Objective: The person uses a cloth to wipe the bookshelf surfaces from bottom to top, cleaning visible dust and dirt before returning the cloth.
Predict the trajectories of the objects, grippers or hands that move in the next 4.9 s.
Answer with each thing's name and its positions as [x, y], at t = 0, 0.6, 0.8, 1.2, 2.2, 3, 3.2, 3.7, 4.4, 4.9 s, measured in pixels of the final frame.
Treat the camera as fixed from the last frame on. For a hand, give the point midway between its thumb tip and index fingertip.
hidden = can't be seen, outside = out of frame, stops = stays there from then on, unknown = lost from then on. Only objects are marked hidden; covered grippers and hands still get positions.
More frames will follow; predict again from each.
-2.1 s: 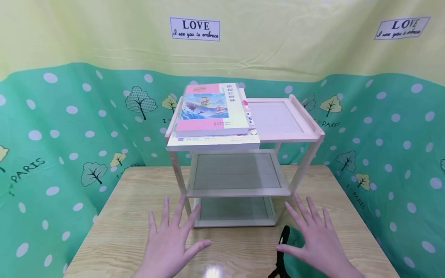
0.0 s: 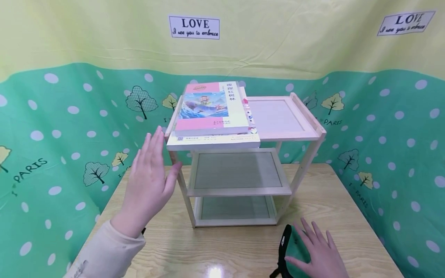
left hand: [167, 149] [166, 137] [166, 136] [161, 132] [170, 132] [165, 120] stops

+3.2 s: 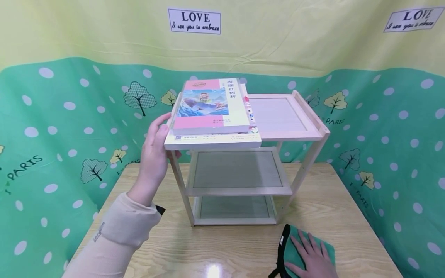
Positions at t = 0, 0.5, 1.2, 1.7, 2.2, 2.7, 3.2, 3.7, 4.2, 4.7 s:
green and black cleaning cloth: [302, 255] [302, 256] [301, 256] [300, 258] [297, 260] [283, 254] [269, 247] [259, 231] [256, 221] [254, 215]
right hand: [286, 253] [286, 252] [285, 251] [285, 252] [285, 250] [273, 236] [259, 227] [250, 215] [250, 200] [251, 194]

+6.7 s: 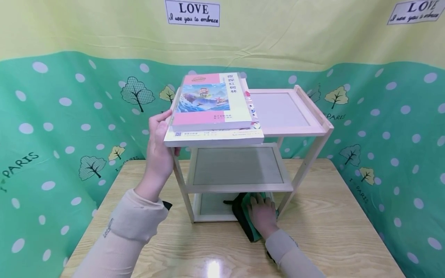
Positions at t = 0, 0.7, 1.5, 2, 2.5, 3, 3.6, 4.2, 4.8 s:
green and black cleaning cloth: [250, 214] [249, 215] [245, 216] [243, 216] [240, 216] [239, 216] [237, 216] [232, 216] [227, 216]
right hand: [249, 203] [245, 206] [239, 207] [237, 207] [233, 207] [232, 207] [230, 207] [225, 208] [219, 208]

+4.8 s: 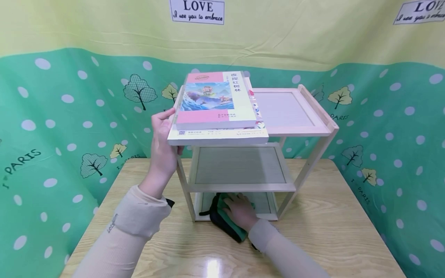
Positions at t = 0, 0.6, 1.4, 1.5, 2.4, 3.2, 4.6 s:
green and black cleaning cloth: [229, 215] [225, 215] [215, 215] [214, 216] [213, 216] [217, 218] [226, 219]
right hand: [220, 207] [218, 207] [210, 203] [207, 204] [207, 210] [211, 209] [220, 210]

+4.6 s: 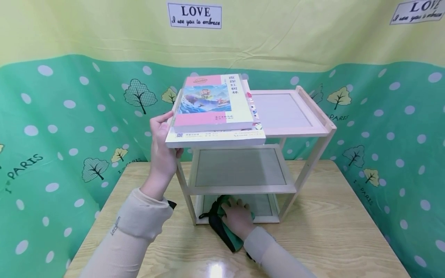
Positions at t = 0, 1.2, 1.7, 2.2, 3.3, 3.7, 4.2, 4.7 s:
green and black cleaning cloth: [227, 222] [232, 223] [235, 223] [238, 224] [249, 223] [253, 223] [256, 221] [259, 218]
right hand: [221, 213] [226, 213] [229, 213] [232, 214] [244, 214] [250, 212] [253, 210] [259, 208]

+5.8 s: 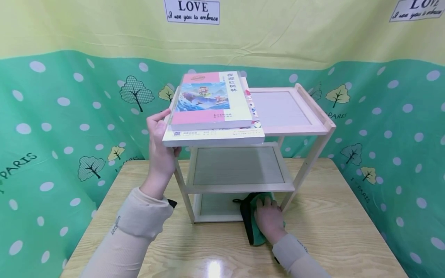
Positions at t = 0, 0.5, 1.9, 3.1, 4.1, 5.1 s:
green and black cleaning cloth: [257, 217] [255, 218] [250, 217] [243, 218] [239, 219] [229, 219]
right hand: [258, 209] [255, 210] [248, 207] [238, 207] [234, 210] [226, 210]

